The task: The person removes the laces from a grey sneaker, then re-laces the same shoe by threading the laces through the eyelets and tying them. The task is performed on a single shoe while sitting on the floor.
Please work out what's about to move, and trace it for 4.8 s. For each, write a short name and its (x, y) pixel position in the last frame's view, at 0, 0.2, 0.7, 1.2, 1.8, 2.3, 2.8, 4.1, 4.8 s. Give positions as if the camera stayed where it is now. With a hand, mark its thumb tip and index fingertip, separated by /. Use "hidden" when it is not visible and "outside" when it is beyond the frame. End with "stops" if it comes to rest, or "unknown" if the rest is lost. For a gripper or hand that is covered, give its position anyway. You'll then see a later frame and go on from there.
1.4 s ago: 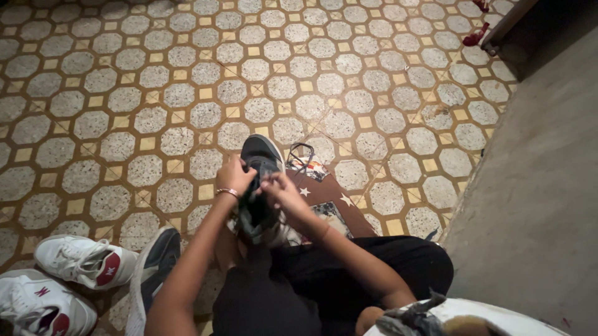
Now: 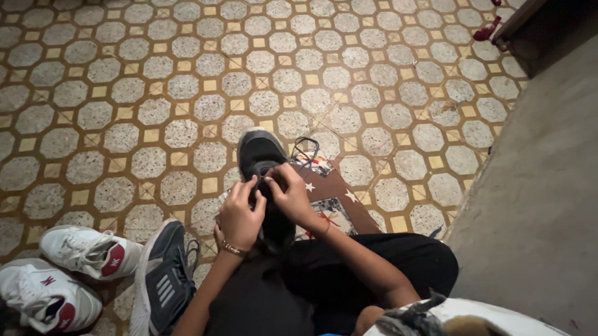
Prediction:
dark grey sneaker: (267, 187) (267, 184) (268, 186) (269, 183) (270, 186) (268, 193) (269, 192) (325, 151) (305, 206)
dark grey shoelace: (300, 155) (302, 154) (305, 155) (304, 154) (304, 155) (302, 156) (302, 155) (211, 180) hidden
left hand: (259, 193)/(255, 178) (261, 193)/(258, 178) (262, 191)/(258, 177) (264, 191)/(260, 176) (270, 194)/(262, 175) (264, 189)/(258, 180) (259, 183)/(253, 177) (54, 250)/(64, 242) (119, 237)/(90, 240)
right hand: (268, 179)/(272, 175) (268, 182)/(270, 175) (268, 189)/(266, 179) (270, 186)/(269, 176) (276, 184)/(276, 173) (274, 187)/(279, 174) (263, 200)/(272, 181) (331, 146)/(343, 137) (306, 179)/(305, 171)

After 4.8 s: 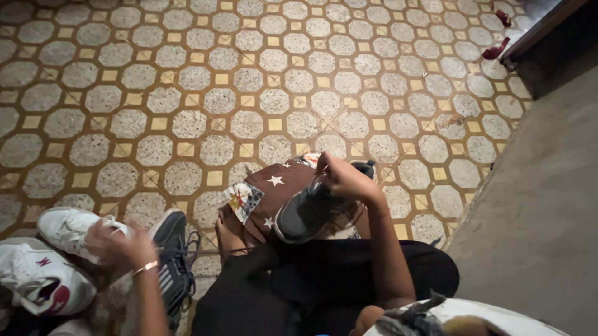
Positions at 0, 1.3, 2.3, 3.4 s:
dark grey sneaker: (320, 203) (344, 198) (352, 199) (334, 196)
dark grey shoelace: hidden (411, 189) (462, 188) (402, 144)
left hand: (133, 221)/(105, 222) (361, 180)/(365, 158) (364, 221)/(347, 182) (324, 203)/(334, 181)
right hand: (322, 178)/(322, 170) (468, 139)/(472, 136) (578, 188)/(593, 186) (466, 125)/(477, 121)

